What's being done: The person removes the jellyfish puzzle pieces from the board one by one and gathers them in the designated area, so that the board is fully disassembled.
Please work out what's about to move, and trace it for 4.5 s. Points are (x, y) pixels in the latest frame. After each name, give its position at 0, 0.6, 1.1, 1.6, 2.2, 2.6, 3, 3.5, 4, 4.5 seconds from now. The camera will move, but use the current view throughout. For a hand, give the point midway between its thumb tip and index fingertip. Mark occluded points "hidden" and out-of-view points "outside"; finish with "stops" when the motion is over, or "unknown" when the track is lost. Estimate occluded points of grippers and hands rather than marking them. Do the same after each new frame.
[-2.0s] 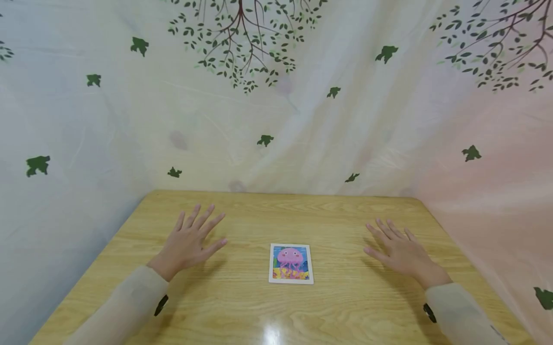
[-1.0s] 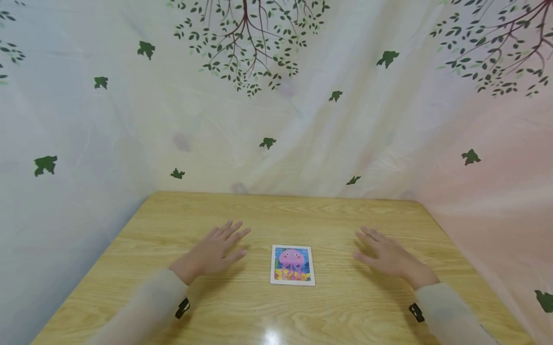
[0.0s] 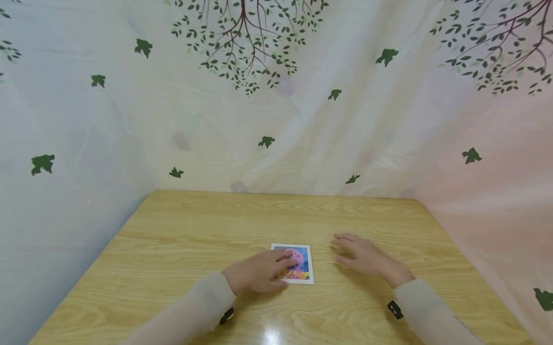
blue and pink corner puzzle piece: (302, 253) (302, 253) (302, 253) (302, 253) (302, 252) (302, 250) (302, 247) (331, 243) (368, 245) (375, 249)
right hand: (334, 249) (311, 256) (306, 256) (306, 256) (306, 254) (306, 252) (304, 246) (332, 241) (368, 242) (375, 247)

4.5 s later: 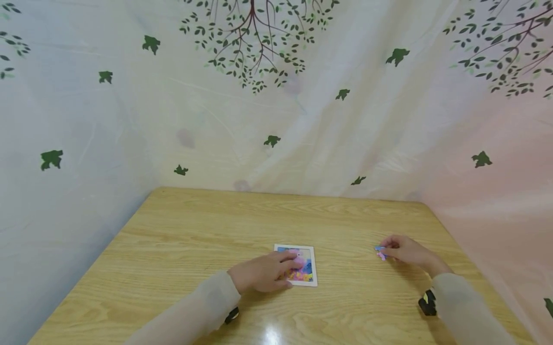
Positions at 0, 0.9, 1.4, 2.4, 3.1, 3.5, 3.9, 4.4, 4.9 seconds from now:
left hand: (297, 274) (298, 274) (293, 274) (285, 271) stops
right hand: (381, 250) (375, 245) (340, 248) (300, 254) (298, 251) (298, 250) (297, 250) (296, 250) (302, 246)

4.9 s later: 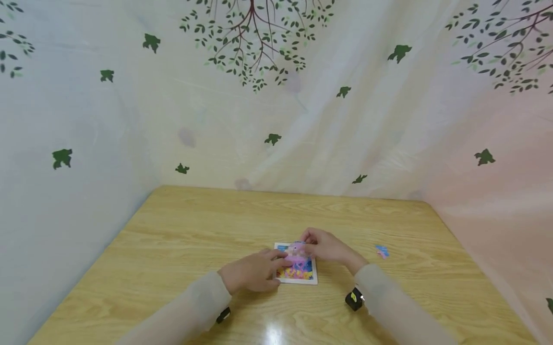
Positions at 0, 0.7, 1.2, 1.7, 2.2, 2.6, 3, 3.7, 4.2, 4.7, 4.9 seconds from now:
pink jellyfish face puzzle piece: (298, 247) (352, 240) (366, 247) stops
right hand: (303, 245) (352, 237) (365, 246) (365, 247) (362, 242) (342, 241) (314, 245) (291, 250) (290, 249) (287, 248) (285, 244)

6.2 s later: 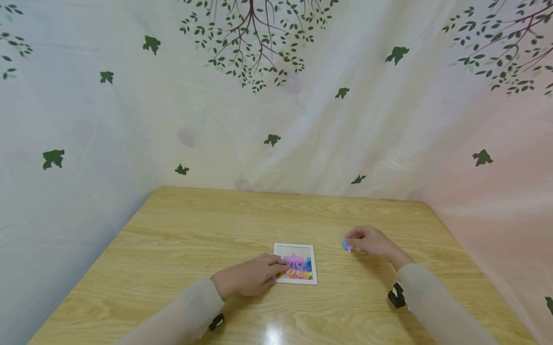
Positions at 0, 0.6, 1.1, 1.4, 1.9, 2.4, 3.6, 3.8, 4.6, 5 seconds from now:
pink and dark blue edge puzzle piece: (307, 264) (307, 264) (307, 264) (307, 264) (307, 264) (307, 264) (307, 262) (307, 262) (311, 260) (338, 260)
left hand: (284, 272) (284, 272) (283, 271) (285, 273) (287, 272) (289, 273) (294, 279) stops
right hand: (346, 241) (350, 243) (351, 242) (349, 239) (329, 247) (308, 264) (305, 265) (305, 264) (311, 259) (337, 259)

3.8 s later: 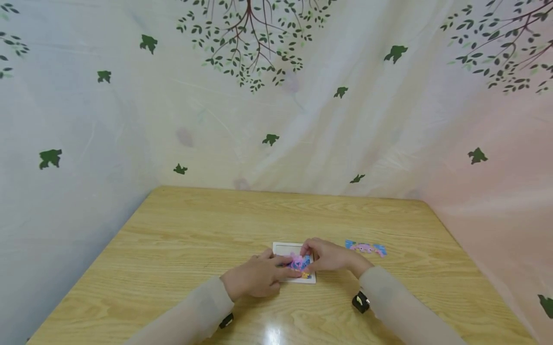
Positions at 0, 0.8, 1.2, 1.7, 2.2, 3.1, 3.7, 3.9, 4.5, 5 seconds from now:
pink and dark blue edge puzzle piece: (306, 261) (310, 259) (337, 258) (375, 262) (386, 265) stops
left hand: (293, 278) (293, 278) (293, 279) (293, 279) (292, 279) (291, 277) (286, 277) (284, 278) (280, 280) (279, 281)
right hand: (304, 263) (310, 258) (336, 258) (373, 260) (385, 264) (382, 263) (372, 258) (363, 255) (322, 256) (300, 261)

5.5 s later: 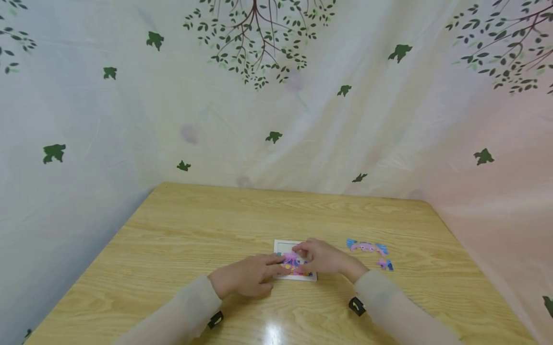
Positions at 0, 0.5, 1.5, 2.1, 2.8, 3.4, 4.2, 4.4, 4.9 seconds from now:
pink tentacle puzzle piece: (294, 260) (293, 257) (311, 253) (352, 254) (368, 259) (369, 259) (369, 263) (369, 263) hidden
right hand: (296, 260) (296, 258) (310, 246) (349, 246) (367, 254) (367, 256) (353, 252) (343, 252) (314, 254)

